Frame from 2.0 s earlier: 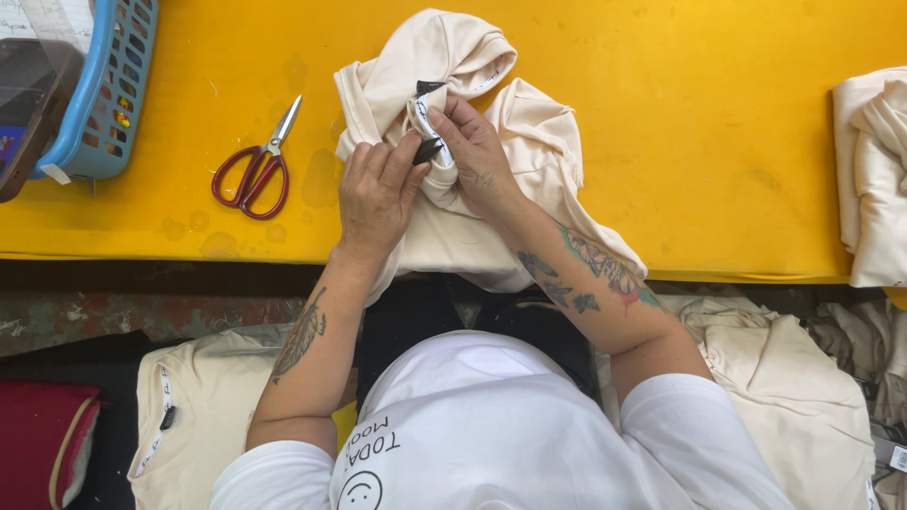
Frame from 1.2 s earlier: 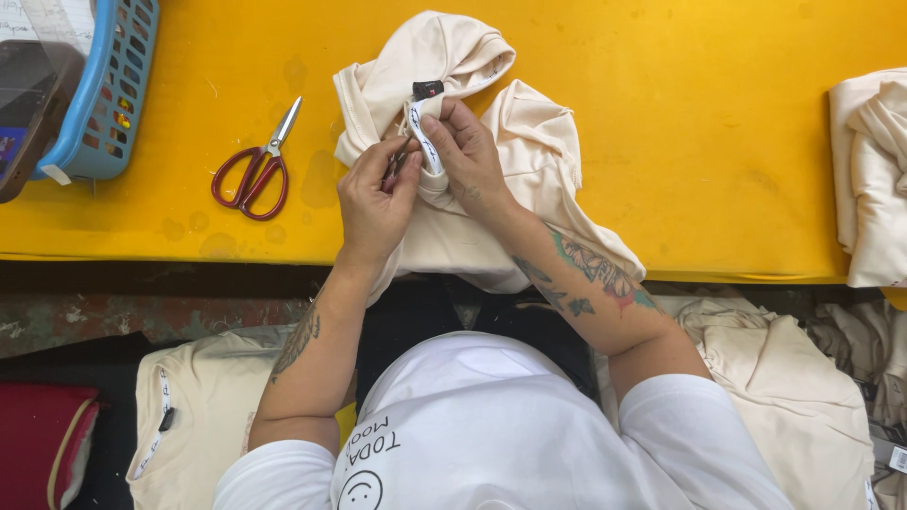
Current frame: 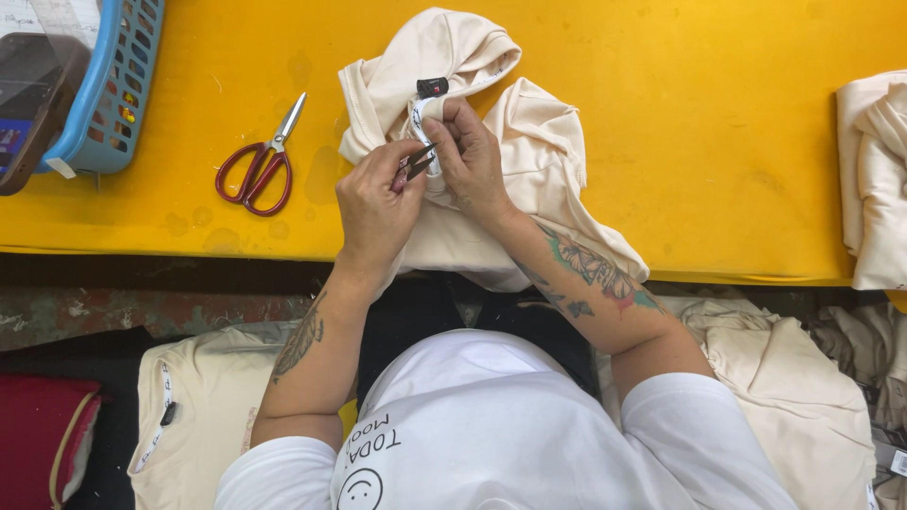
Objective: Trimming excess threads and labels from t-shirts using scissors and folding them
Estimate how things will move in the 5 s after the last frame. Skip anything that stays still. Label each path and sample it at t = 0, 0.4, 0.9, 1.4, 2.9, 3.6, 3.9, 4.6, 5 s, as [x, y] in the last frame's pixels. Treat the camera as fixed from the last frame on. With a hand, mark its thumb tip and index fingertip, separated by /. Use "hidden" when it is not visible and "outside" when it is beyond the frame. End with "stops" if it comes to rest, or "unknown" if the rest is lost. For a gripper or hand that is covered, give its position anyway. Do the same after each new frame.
pink thread snips with black blades: [412, 163] [420, 154] [404, 139] [427, 145] [411, 137] [426, 150] [413, 140] [413, 160] [417, 157]
left hand: [418, 160]/[421, 148] [421, 160]/[417, 145] [419, 155]/[406, 118] [433, 158]/[425, 126] [415, 151]/[416, 120] [433, 162]/[426, 127] [417, 155]/[418, 124] [424, 154]/[426, 139] [420, 156]/[422, 143]
right hand: [431, 120]/[426, 120] [434, 114]/[426, 115] [439, 107]/[429, 100] [439, 108]/[429, 106] [435, 105]/[424, 107] [432, 108]/[426, 113] [431, 105]/[424, 109] [436, 115]/[431, 114] [433, 121]/[429, 123]

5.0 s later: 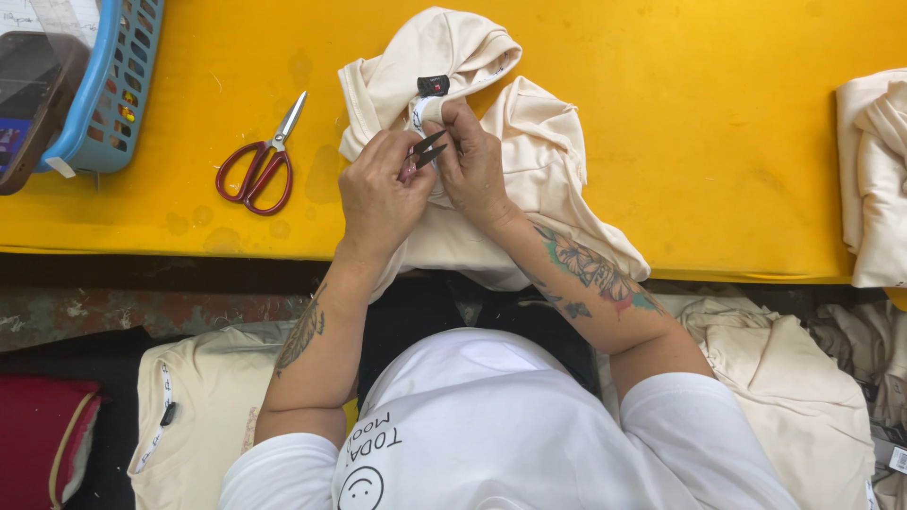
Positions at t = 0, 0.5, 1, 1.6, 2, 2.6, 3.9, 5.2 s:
pink thread snips with black blades: [418, 157] [404, 155] [405, 156] [420, 169] [407, 147] [430, 171] [434, 153] [406, 131]
left hand: [421, 156]/[423, 143] [417, 152]/[420, 140] [425, 163]/[425, 155] [422, 168]/[430, 151] [419, 153]/[415, 146] [424, 164]/[429, 159] [442, 163]/[430, 138] [425, 128]/[417, 123]
right hand: [434, 120]/[430, 123] [430, 117]/[422, 115] [429, 117]/[422, 113] [432, 118]/[432, 121] [433, 117]/[431, 119] [432, 122]/[436, 128] [439, 108]/[437, 115] [438, 111]/[424, 106]

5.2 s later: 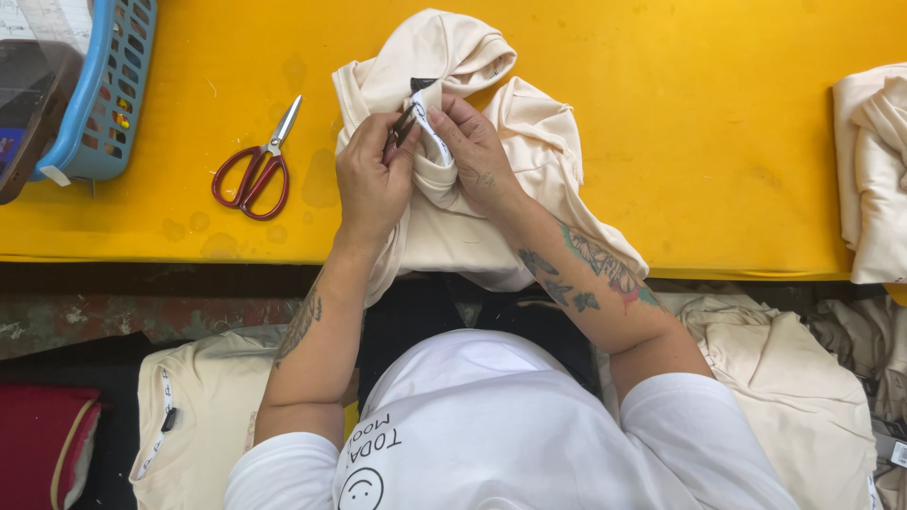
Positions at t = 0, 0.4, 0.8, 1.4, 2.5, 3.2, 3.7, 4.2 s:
pink thread snips with black blades: [398, 133] [308, 204] [361, 153] [389, 156] [362, 173] [380, 126] [387, 115] [388, 141]
left hand: [418, 130]/[409, 125] [357, 189]/[362, 220] [402, 149]/[395, 135] [425, 159]/[411, 152] [402, 173]/[389, 155] [437, 112]/[426, 94] [435, 96]/[427, 81] [413, 118]/[417, 100]
right hand: [431, 112]/[416, 107] [432, 111]/[415, 107] [429, 111]/[416, 111] [425, 115]/[409, 108] [408, 192]/[429, 127] [472, 128]/[467, 124] [466, 109]/[471, 99] [455, 116]/[442, 113]

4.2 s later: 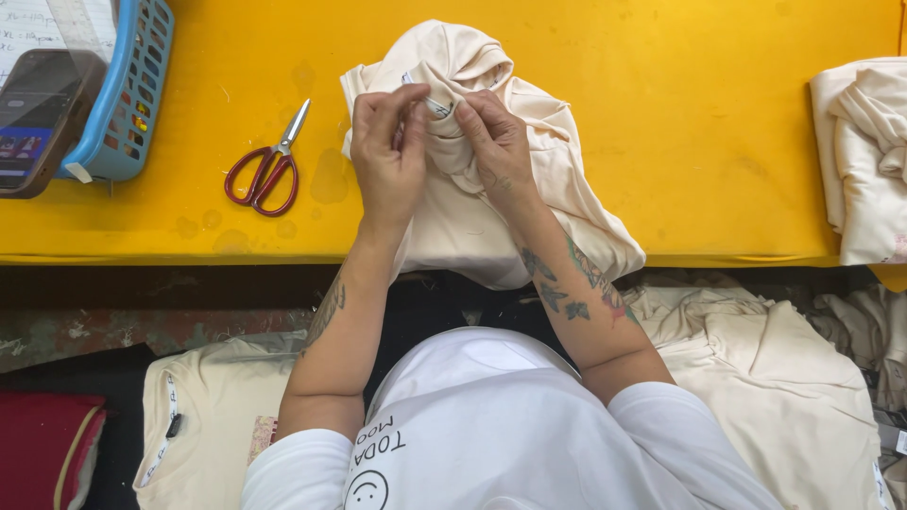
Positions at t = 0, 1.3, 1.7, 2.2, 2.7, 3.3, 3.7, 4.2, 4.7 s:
cream t-shirt: [485, 159] [481, 158] [482, 157] [482, 155] [482, 156] [472, 160] [461, 174] [419, 177] [435, 171]
pink thread snips with black blades: [398, 130] [315, 184] [393, 176] [393, 177] [389, 177] [385, 175] [390, 160] [347, 135] [333, 151]
left hand: [421, 109]/[425, 91] [335, 194]/[326, 157] [394, 182]/[396, 161] [390, 184]/[398, 160] [385, 181]/[392, 161] [383, 183]/[388, 162] [401, 176]/[392, 132] [355, 150]/[323, 123] [211, 281]/[218, 273]
right hand: [460, 108]/[447, 107] [435, 131]/[426, 140] [421, 152]/[416, 157] [417, 156]/[411, 160] [413, 159]/[406, 160] [411, 159]/[406, 158] [414, 164]/[421, 161] [396, 138]/[409, 135] [408, 145]/[423, 150]

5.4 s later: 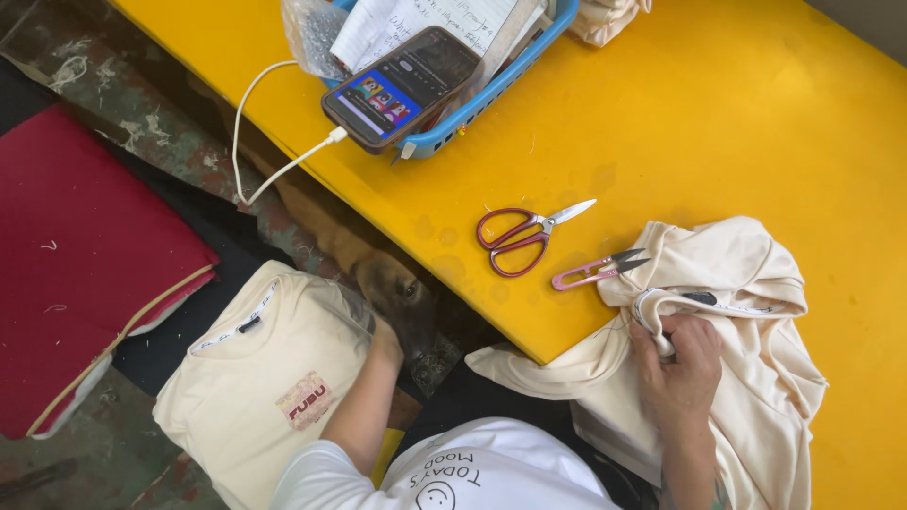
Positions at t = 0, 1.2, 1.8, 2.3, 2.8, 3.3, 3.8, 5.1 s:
cream t-shirt: [694, 354] [695, 348] [694, 347] [697, 352] [697, 360] [701, 362] [694, 363] [763, 405]
pink thread snips with black blades: [599, 269] [599, 269] [599, 269] [599, 269] [599, 269] [599, 269] [599, 269] [620, 278]
left hand: [366, 247]/[386, 244] [418, 271]/[416, 272] [425, 261]/[415, 257] [441, 307]/[432, 315] [393, 271]/[381, 267] [401, 305]/[394, 284] [379, 255]/[355, 235] [616, 299]/[630, 278]
right hand: [639, 325]/[654, 331] [636, 327]/[651, 335] [637, 324]/[651, 329] [638, 325]/[652, 331] [636, 325]/[652, 326] [635, 325]/[653, 327] [646, 319]/[657, 327] [725, 317]/[742, 321]

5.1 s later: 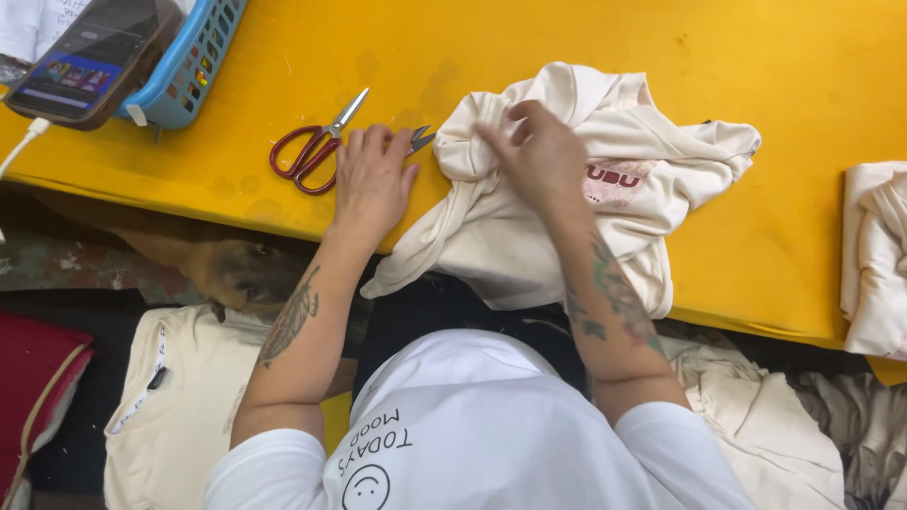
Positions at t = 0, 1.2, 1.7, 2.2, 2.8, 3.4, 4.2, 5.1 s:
cream t-shirt: [560, 184] [581, 192] [590, 191] [601, 195] [600, 195] [598, 198] [598, 197] [548, 236]
pink thread snips with black blades: [408, 143] [462, 138] [472, 157] [497, 185] [499, 190] [498, 187] [501, 188] [376, 141]
left hand: [410, 162]/[409, 137] [495, 157]/[474, 164] [505, 168]/[491, 159] [501, 198]/[513, 166] [506, 198]/[514, 170] [502, 194]/[510, 172] [504, 195]/[511, 170] [97, 324]/[98, 313]
right hand: [490, 127]/[516, 127] [652, 161]/[650, 137] [559, 185]/[560, 185] [545, 186]/[555, 173] [530, 188]/[550, 167] [524, 192]/[541, 172] [527, 191]/[536, 176] [542, 215]/[544, 182]

